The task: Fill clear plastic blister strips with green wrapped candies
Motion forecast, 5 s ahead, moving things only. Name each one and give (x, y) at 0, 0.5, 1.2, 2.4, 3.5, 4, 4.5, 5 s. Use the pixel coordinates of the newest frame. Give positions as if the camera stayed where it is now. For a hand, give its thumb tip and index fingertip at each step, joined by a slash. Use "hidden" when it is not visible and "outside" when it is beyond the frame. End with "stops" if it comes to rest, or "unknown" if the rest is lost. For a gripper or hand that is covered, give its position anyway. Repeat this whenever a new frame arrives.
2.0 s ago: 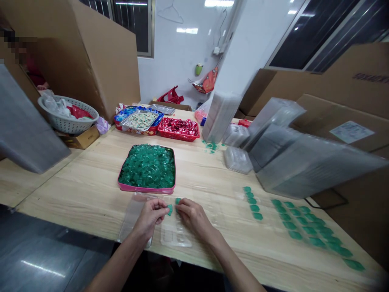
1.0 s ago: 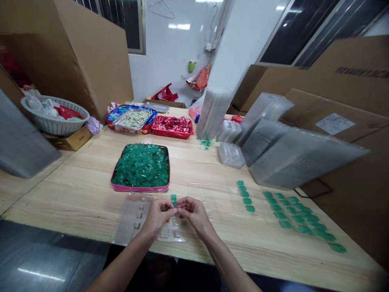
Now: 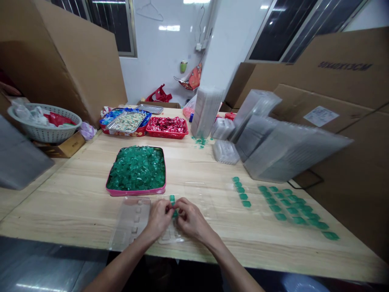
clear plastic blister strip: (171, 224) (171, 224) (182, 190) stops
handful of green wrapped candies: (173, 208) (173, 198) (176, 191) hidden hidden hidden hidden hidden
green wrapped candy: hidden hidden hidden hidden hidden hidden (149, 179) (180, 190)
left hand: (173, 211)/(173, 212) (175, 188)/(178, 193) (171, 180)/(178, 184) (178, 209)/(181, 211) (182, 220)/(180, 208) (185, 221)/(182, 205) unknown
right hand: (182, 216)/(172, 211) (189, 205)/(183, 207) (187, 186)/(181, 189) (189, 192)/(185, 189) (181, 173)/(177, 175) (148, 176)/(144, 175) (148, 180)/(146, 179) (181, 193)/(181, 190)

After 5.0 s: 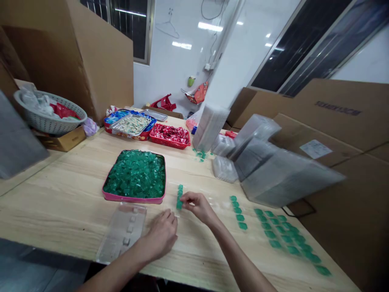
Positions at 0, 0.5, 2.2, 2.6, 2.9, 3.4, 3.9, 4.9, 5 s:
clear plastic blister strip: (179, 202) (179, 202) (326, 247) (325, 243) hidden hidden hidden hidden hidden
clear plastic blister strip: (213, 208) (213, 208) (213, 208) (213, 208) (222, 216) (178, 219) (179, 222) stops
handful of green wrapped candies: hidden hidden hidden hidden hidden hidden (160, 177) (157, 187) (159, 188)
green wrapped candy: (180, 203) (179, 213) hidden hidden hidden hidden hidden hidden hidden
right hand: (181, 206)/(180, 203) (183, 214)/(175, 217) (345, 259)/(337, 257) (330, 249)/(329, 248) (237, 202)/(235, 200) (162, 177)/(155, 173) (160, 179)/(154, 176) (162, 192)/(160, 183) (164, 193)/(163, 186)

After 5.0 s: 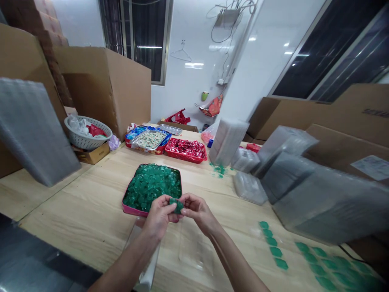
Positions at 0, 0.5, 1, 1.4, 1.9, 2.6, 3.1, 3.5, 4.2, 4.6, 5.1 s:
handful of green wrapped candies: (176, 205) (191, 212) (207, 224) (211, 228) (213, 238) (202, 240) (192, 236) (197, 237) (187, 236) stops
left hand: (180, 204)/(175, 203) (191, 214)/(190, 205) (209, 224)/(202, 225) (216, 223)/(206, 226) (214, 237)/(209, 231) (211, 238)/(201, 240) (194, 229)/(193, 230) (200, 236)/(197, 230) (185, 223)/(190, 229) stops
right hand: (182, 212)/(180, 203) (195, 219)/(195, 208) (204, 227)/(210, 219) (216, 234)/(217, 232) (220, 245)/(224, 240) (212, 239)/(210, 236) (203, 221)/(198, 224) (203, 239)/(198, 236) (206, 226)/(201, 233) (203, 231)/(199, 234) (205, 230)/(199, 228)

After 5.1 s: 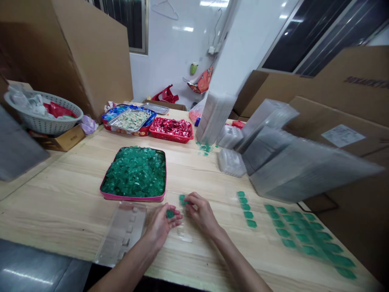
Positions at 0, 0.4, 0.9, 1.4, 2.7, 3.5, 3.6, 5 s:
handful of green wrapped candies: (170, 214) (170, 214) (170, 214) (170, 214) hidden (178, 212) (179, 212) hidden
left hand: (169, 203)/(174, 208) (170, 202)/(173, 209) (170, 202)/(173, 209) (171, 202)/(174, 209) (181, 211)/(176, 209) (178, 208)/(180, 208) (179, 211)/(179, 210) (174, 211)/(174, 213)
right hand: (188, 205)/(182, 204) (187, 204)/(186, 203) (186, 206)/(178, 208) (189, 211)/(186, 210) (187, 205)/(185, 205) (179, 216)/(179, 211) (180, 215)/(181, 211) (184, 210)/(182, 215)

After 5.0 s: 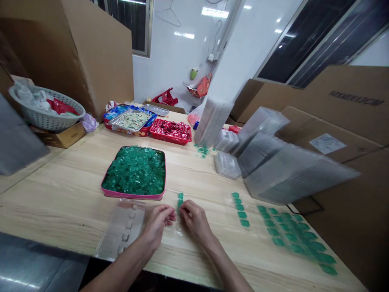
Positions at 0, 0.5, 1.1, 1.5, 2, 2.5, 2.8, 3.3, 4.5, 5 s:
clear plastic blister strip: (179, 215) (179, 215) (179, 215) (182, 201) stops
green wrapped candy: hidden hidden (156, 188) (189, 201) (187, 200) (186, 199) (187, 202) hidden (179, 210) (177, 212)
left hand: (175, 208)/(174, 212) (173, 208)/(173, 212) (171, 205)/(171, 209) (182, 199)/(181, 204) (181, 233)/(181, 229) (182, 223)/(184, 204) (181, 231)/(186, 215) (177, 235)/(178, 221) (172, 235)/(174, 223) (172, 234)/(175, 221)
right hand: (183, 209)/(181, 214) (176, 202)/(174, 206) (157, 189)/(154, 189) (191, 201)/(189, 199) (184, 201)/(183, 205) (186, 196)/(185, 199) (186, 197)/(187, 201) (182, 203)/(181, 210) (181, 212)/(181, 209) (181, 214)/(179, 215)

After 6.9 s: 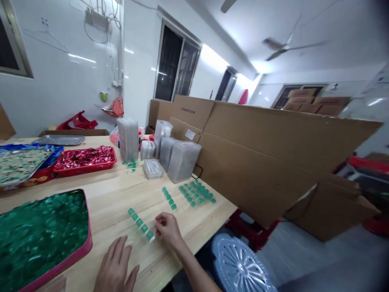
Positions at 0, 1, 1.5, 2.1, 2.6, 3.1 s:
clear plastic blister strip: (141, 225) (167, 206) (177, 199) stops
stack of clear blister strips: hidden outside outside (114, 247) (115, 200) (117, 196)
left hand: (132, 262)/(130, 251) outside/(93, 291) outside outside (116, 200)/(110, 193) (118, 199)/(111, 188)

